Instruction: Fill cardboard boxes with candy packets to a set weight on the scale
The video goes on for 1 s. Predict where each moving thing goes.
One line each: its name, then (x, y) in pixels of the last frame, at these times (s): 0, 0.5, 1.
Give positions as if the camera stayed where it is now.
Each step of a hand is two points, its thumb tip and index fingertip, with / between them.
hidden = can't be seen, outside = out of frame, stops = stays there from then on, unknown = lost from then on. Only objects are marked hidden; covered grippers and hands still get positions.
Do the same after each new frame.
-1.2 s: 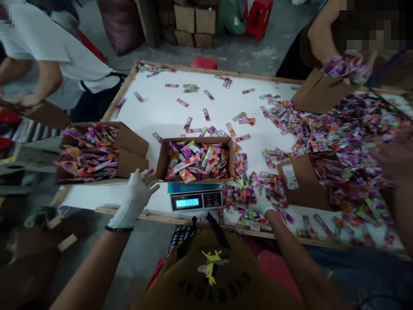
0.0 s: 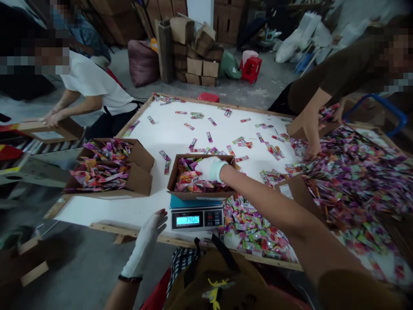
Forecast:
left hand: (160, 212)/(162, 211) (157, 226)/(161, 225) (159, 222)/(163, 220)
right hand: (199, 179)/(202, 176) (222, 151)/(224, 153) (232, 177)/(228, 171)

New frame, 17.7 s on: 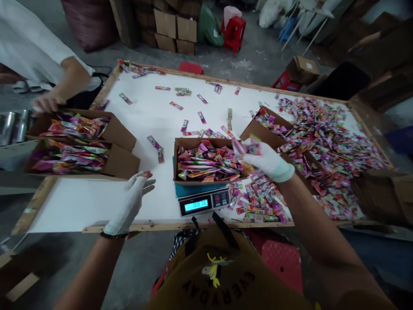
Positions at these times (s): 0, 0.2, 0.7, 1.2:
handful of candy packets: (247, 147) (272, 149) (254, 144) (207, 155)
left hand: (149, 174)/(148, 174) (150, 171)/(148, 169) (158, 153)/(158, 151) (150, 164)/(151, 163)
right hand: (238, 157)/(243, 153) (259, 158)/(262, 150) (239, 153)/(242, 150) (205, 161)/(207, 160)

